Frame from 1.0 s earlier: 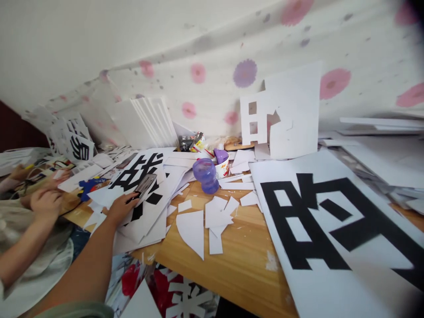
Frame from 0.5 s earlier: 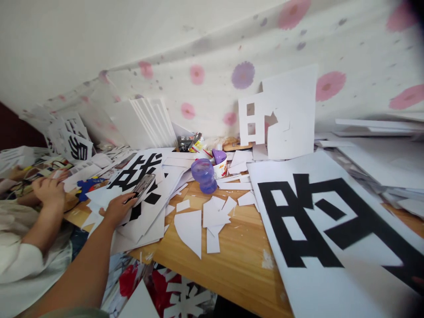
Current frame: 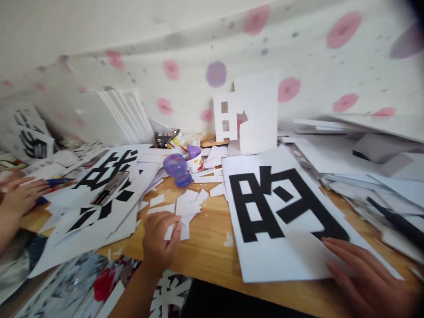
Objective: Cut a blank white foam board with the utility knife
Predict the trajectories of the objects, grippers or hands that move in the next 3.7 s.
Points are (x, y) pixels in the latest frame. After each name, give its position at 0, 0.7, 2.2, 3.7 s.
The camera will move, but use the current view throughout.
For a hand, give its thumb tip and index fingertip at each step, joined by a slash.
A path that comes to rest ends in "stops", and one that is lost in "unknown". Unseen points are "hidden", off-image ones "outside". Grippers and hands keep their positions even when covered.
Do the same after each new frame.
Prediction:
white sheet printed with black character 昀: (282, 210) (278, 208) (266, 208) (268, 231)
left hand: (178, 224)/(180, 218) (258, 278)/(269, 257) (230, 267)/(242, 255) (209, 228)/(218, 218)
right hand: (334, 270)/(327, 249) (327, 273)/(308, 256) (351, 232)/(340, 229) (410, 300)/(370, 256)

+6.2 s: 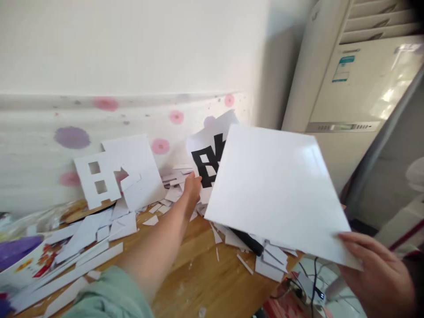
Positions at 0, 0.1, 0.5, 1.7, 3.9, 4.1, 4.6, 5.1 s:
blank white foam board: (278, 187) (266, 197) (241, 207) outside outside stops
black utility knife: (248, 239) hidden hidden hidden (206, 298) outside outside (180, 313)
right hand: (339, 245)/(341, 242) (333, 246)/(333, 245) (311, 253)/(314, 250) unknown

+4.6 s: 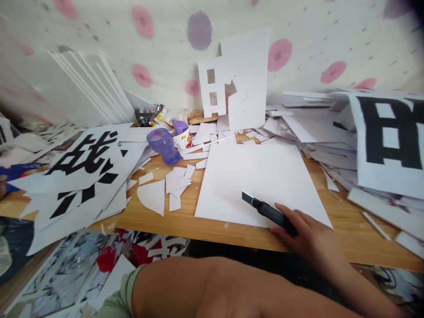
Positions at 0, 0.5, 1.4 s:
black utility knife: (272, 213) (288, 208) (239, 213)
right hand: (274, 224)/(277, 204) (291, 223)/(290, 204) (265, 219)/(243, 212)

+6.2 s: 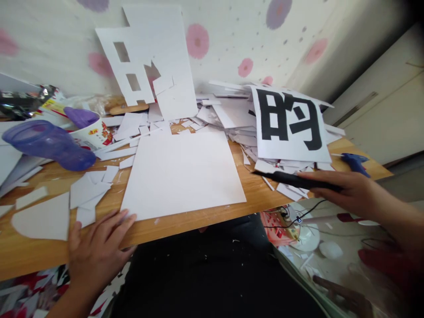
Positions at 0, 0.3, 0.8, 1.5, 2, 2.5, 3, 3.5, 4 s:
blank white foam board: (182, 171) (182, 171) (184, 176) (171, 141) (184, 146) (126, 189) (134, 182) stops
black utility knife: (297, 181) (255, 182) (261, 174) (271, 169) (239, 170) (214, 146) (232, 179) (226, 186) (221, 184)
left hand: (135, 234)/(136, 213) (128, 228)/(124, 208) (118, 215)/(112, 200) (150, 216)/(147, 196) (190, 215)/(194, 207) (167, 302)/(199, 262) (202, 228)/(210, 202) (205, 231)/(213, 199) (200, 229)/(212, 199)
right hand: (291, 189)/(285, 175) (256, 196)/(253, 194) (253, 188)/(253, 185) (250, 176)/(257, 174) (222, 179)/(228, 173) (210, 158)/(211, 153) (241, 192)/(233, 174) (242, 199)/(228, 185) (243, 202)/(226, 185)

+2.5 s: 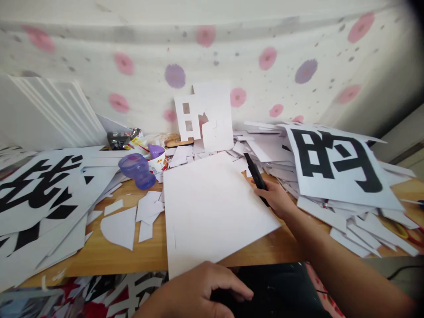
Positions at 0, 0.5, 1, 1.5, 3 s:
black utility knife: (256, 178) (277, 213) (270, 220) (264, 216) (277, 196)
left hand: outside/(258, 301) (247, 263)/(254, 234) (249, 268)/(256, 232) (242, 264)/(255, 232) (207, 239)/(214, 225)
right hand: (253, 188)/(252, 183) (289, 230)/(277, 208) (292, 238)/(273, 218) (292, 242)/(270, 218) (294, 216)/(285, 199)

